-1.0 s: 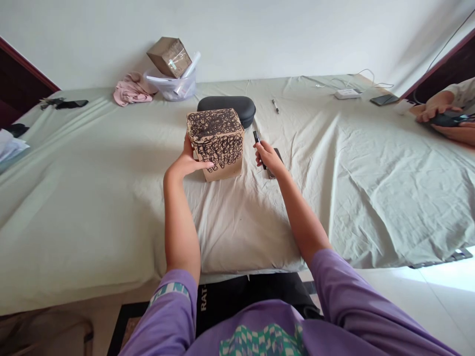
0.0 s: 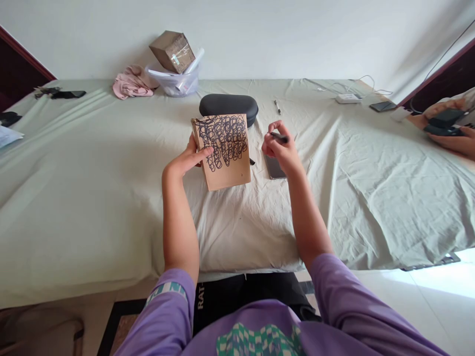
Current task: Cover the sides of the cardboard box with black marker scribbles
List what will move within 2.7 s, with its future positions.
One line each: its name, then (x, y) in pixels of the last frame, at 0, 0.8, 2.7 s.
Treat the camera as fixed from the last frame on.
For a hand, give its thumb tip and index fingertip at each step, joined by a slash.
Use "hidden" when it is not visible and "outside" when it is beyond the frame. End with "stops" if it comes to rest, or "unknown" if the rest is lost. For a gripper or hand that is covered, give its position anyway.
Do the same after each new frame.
black marker: (278, 136) (259, 168) (297, 150)
black marker cap: (252, 162) hidden (230, 130)
left hand: (217, 150)/(206, 130) (218, 155)/(211, 139) (231, 136)/(228, 127)
right hand: (266, 134)/(270, 136) (240, 160)/(243, 163) (281, 131)/(261, 114)

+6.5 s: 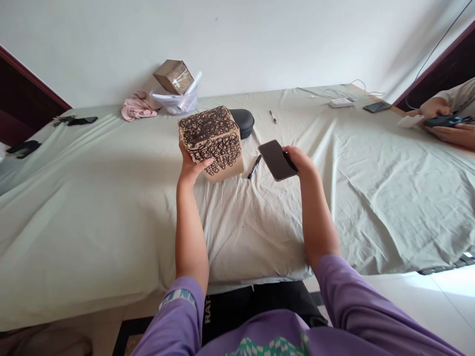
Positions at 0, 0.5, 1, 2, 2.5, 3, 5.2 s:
cardboard box with black scribbles: (212, 141) (203, 131) (233, 122) (260, 112) (249, 156) (256, 140) (245, 141)
black smartphone: (277, 160) (271, 172) (274, 181) stops
left hand: (212, 163)/(184, 129) (202, 158)/(185, 127) (193, 174)/(168, 118) (210, 191)/(198, 133) (230, 187)/(205, 126) (206, 160)/(204, 120) (217, 195)/(223, 139)
right hand: (280, 149)/(275, 155) (268, 162)/(270, 158) unknown

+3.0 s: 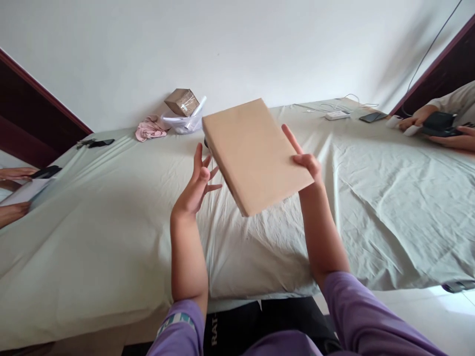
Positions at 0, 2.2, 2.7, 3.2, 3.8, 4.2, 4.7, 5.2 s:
cardboard box with black scribbles: (255, 155) (243, 158) (243, 155) (230, 153) (211, 157) (208, 164) (212, 169) (213, 179)
black marker: (251, 181) (251, 181) (251, 181) (251, 181) (243, 177) (244, 177) (251, 175) (250, 181)
left hand: (210, 175)/(209, 140) (221, 207)/(225, 156) (224, 177)/(218, 142) (230, 194)/(184, 133) (213, 187)/(176, 136) (205, 171)/(170, 139) (202, 168)/(178, 146) (205, 174)/(187, 154)
right hand: (282, 150)/(281, 125) (258, 197)/(259, 142) (251, 190)/(266, 124) (261, 177)/(259, 140) (245, 181)/(240, 179) (244, 178)/(242, 176) (244, 174)/(247, 176) (239, 172)/(238, 174)

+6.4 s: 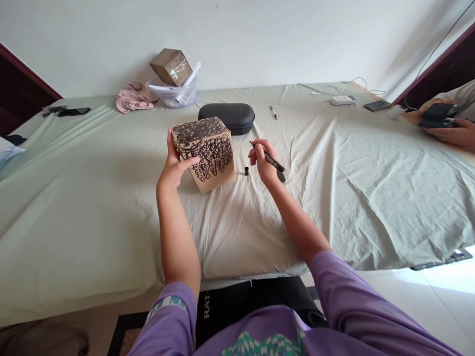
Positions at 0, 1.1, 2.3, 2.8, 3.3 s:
black marker: (269, 157) (255, 155) (258, 165) (270, 171) (265, 172)
black marker cap: (246, 171) (246, 171) (227, 149) (219, 162) (235, 171)
left hand: (201, 161)/(176, 124) (198, 162)/(179, 129) (231, 154)/(231, 147) (206, 148)/(226, 142) (230, 153)/(238, 151)
right hand: (254, 144)/(249, 148) (248, 166)/(247, 164) (241, 161)/(236, 144) (255, 162)/(257, 162) (242, 160)/(241, 165)

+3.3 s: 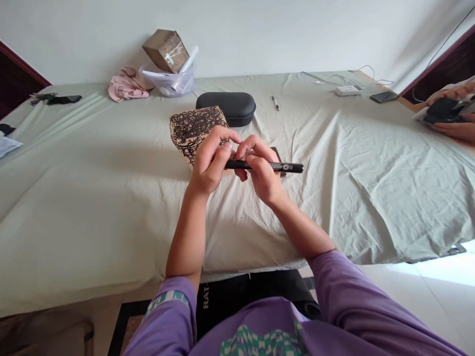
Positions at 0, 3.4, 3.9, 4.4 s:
cardboard box with black scribbles: (196, 133) (196, 133) (210, 138) (207, 136)
black marker: (267, 166) hidden (248, 152) (248, 152)
black marker cap: (235, 164) hidden (245, 144) (245, 144)
black smartphone: (277, 159) (213, 173) hidden hidden
right hand: (242, 153)/(240, 158) (226, 152)/(205, 160) unknown

